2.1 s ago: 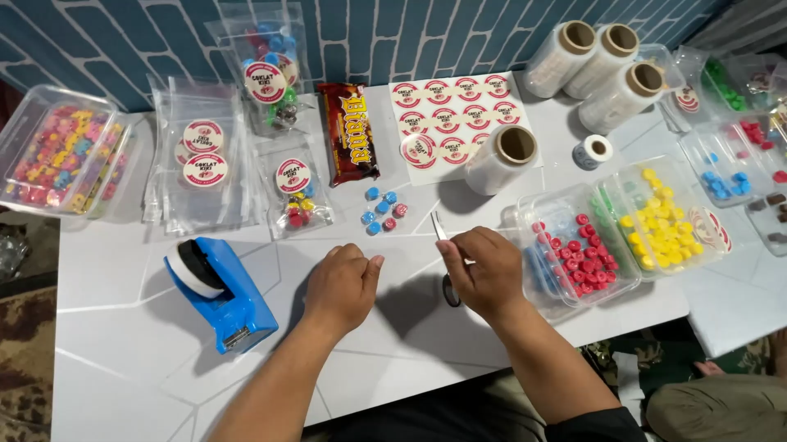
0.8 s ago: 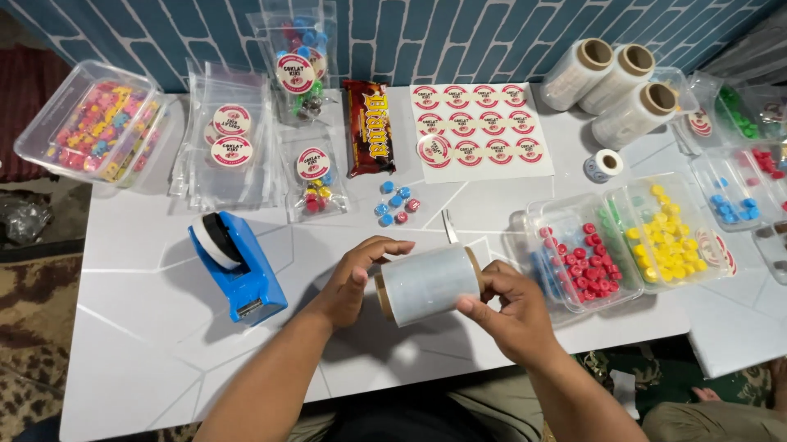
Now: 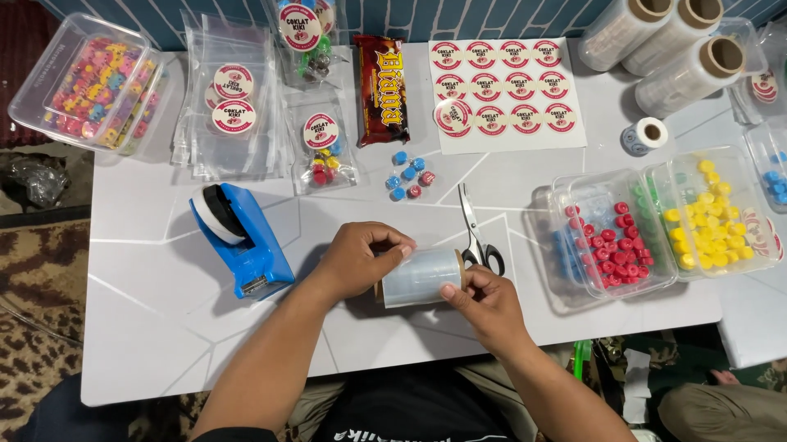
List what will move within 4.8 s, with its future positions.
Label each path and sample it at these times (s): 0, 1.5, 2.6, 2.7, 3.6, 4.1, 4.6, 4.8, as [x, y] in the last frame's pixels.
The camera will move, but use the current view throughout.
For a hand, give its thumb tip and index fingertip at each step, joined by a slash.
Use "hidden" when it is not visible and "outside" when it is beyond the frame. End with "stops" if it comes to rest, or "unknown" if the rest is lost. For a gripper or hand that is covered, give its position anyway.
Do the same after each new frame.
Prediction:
black-handled scissors: [475, 236] [475, 236] [475, 236] [475, 236] [469, 238] [498, 275] [541, 264] [525, 264]
roll of clear plastic wrap: [422, 277] [419, 302] [428, 289] stops
left hand: [407, 250]/[413, 245] [404, 246]/[411, 253] [412, 269]/[412, 220] [422, 265]/[424, 224] [422, 279]/[426, 226] [424, 284]/[430, 229] stops
right hand: [445, 287]/[454, 299] [432, 246]/[422, 239] [420, 228]/[422, 215] [425, 225]/[422, 211] [483, 273]/[503, 269] [524, 302]/[532, 297] [580, 307]/[583, 276] [557, 294]/[566, 270]

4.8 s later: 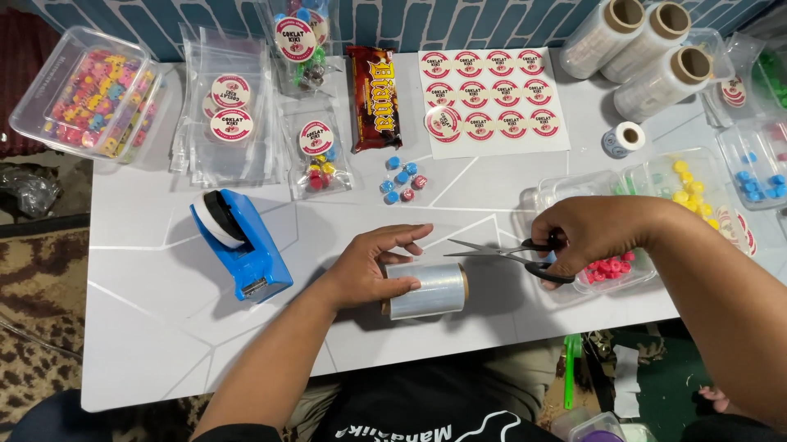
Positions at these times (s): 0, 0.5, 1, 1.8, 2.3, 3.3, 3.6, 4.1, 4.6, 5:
black-handled scissors: [512, 254] [488, 247] [483, 246] [473, 244] [462, 246] [447, 244] [452, 245] [423, 247] [458, 232] [460, 227]
left hand: [416, 285]/[429, 229] [416, 284]/[428, 227] [415, 284]/[427, 227] [416, 284]/[426, 226] [415, 282]/[425, 224] [414, 282]/[425, 222] [414, 282]/[425, 222] [417, 281]/[423, 219] [413, 283]/[413, 206] [413, 280]/[411, 202]
right hand: [545, 287]/[553, 265] [531, 266]/[534, 260] [525, 263]/[537, 262] [522, 263]/[535, 254] [511, 268]/[522, 259] [502, 266]/[508, 261] [507, 267]/[513, 259] [478, 275]/[493, 262] [515, 254]/[534, 252] [489, 262]/[518, 265]

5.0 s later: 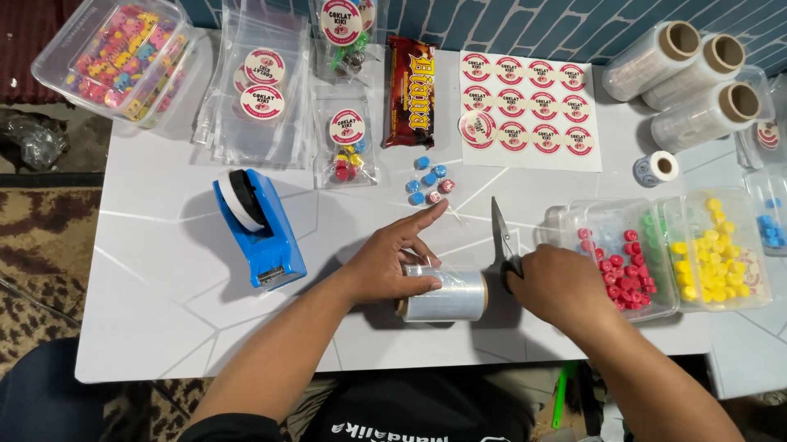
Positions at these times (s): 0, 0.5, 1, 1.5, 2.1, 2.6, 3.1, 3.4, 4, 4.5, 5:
black-handled scissors: [505, 241] [513, 249] [513, 249] [513, 249] [513, 249] [513, 249] [526, 218] [520, 243] [471, 339] [483, 305] [458, 252]
roll of clear plastic wrap: [443, 296] [441, 295] [548, 179] [558, 154] [577, 148] stops
small piece of clear plastic film: [445, 215] [447, 215] [423, 204] [429, 222] [439, 226] [439, 226] [430, 226] [432, 234] [428, 232] [424, 230] [420, 225]
left hand: [437, 286]/[444, 206] [437, 286]/[442, 203] [416, 248]/[421, 190] [414, 254]/[434, 212] [421, 258]/[439, 217] [415, 222]/[421, 214] [402, 224]/[401, 208] [405, 230]/[403, 208] [409, 224]/[400, 201] [402, 218]/[389, 194] [405, 215]/[387, 190]
right hand: [510, 276]/[538, 283] [465, 299]/[485, 276] [555, 190]/[586, 172] [569, 157]/[581, 138] [443, 231]/[462, 207] [457, 230]/[465, 214] [493, 254]/[506, 254] [502, 287]/[520, 287] [487, 359]/[486, 364] [485, 346]/[451, 363] [442, 284]/[403, 314]

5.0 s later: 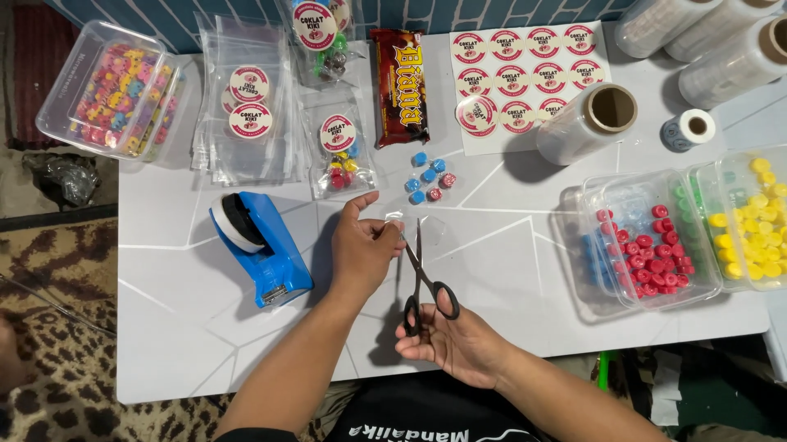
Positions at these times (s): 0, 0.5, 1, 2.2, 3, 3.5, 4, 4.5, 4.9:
black-handled scissors: [423, 279] [414, 269] [414, 275] [413, 261] [419, 265] [512, 223] [504, 209] stops
small piece of clear plastic film: [416, 230] [413, 227] [412, 226] [410, 225] [385, 230] [414, 241] [425, 244] [431, 244] [433, 241]
left hand: [398, 222]/[380, 197] [392, 221]/[371, 191] [393, 219]/[367, 189] [390, 221]/[362, 189] [366, 218]/[339, 187] [397, 232]/[377, 197] [412, 239]/[397, 207] [422, 244]/[409, 212] [422, 241]/[408, 212]
right hand: [443, 291]/[407, 324] [429, 286]/[405, 318] [422, 290]/[412, 323] [419, 274]/[421, 306] [432, 278]/[428, 310] [506, 249]/[537, 253] [515, 237]/[526, 227] [438, 237]/[447, 214] [449, 230]/[461, 214]

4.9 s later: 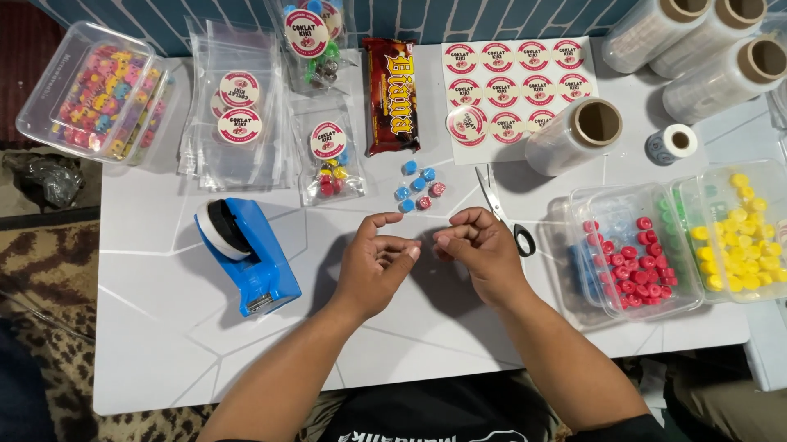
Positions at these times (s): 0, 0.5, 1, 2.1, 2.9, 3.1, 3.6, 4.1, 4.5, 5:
small round red candy: hidden hidden hidden hidden [621, 218] [628, 208] [473, 249] [452, 231] [455, 232] [439, 244]
left hand: [414, 250]/[401, 221] [411, 255]/[428, 232] [408, 252]/[412, 245] [414, 259]/[422, 258] [413, 260]/[421, 257] [413, 259]/[422, 256] [409, 253]/[415, 245] [405, 246]/[411, 240] stops
right hand: [441, 240]/[454, 224] [440, 253]/[450, 235] [512, 247]/[511, 235] [615, 222]/[606, 222] [609, 226]/[604, 215] [628, 214]/[624, 209] [463, 261]/[504, 237] [463, 226]/[447, 230] [465, 222]/[450, 232] [433, 252]/[439, 232]

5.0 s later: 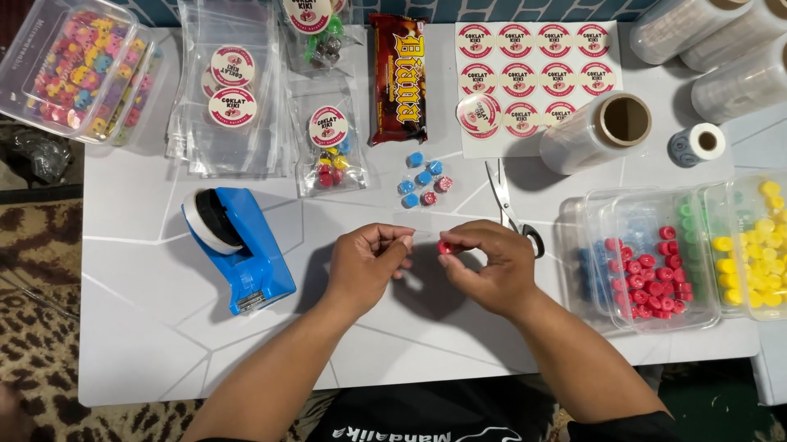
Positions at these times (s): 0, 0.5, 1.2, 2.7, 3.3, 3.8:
small round red candy: [444, 248] [423, 254] [426, 250] [420, 255] [420, 240] [414, 244]
left hand: [407, 243]/[414, 237] [413, 244]/[419, 238] [413, 246]/[416, 231] [417, 259]/[399, 226] [417, 240]/[396, 216] [413, 245]/[389, 215]
right hand: [437, 255]/[444, 235] [422, 262]/[425, 245] [421, 263]/[440, 225] [426, 250]/[430, 250] [428, 249]/[426, 244] [437, 257]/[433, 236]

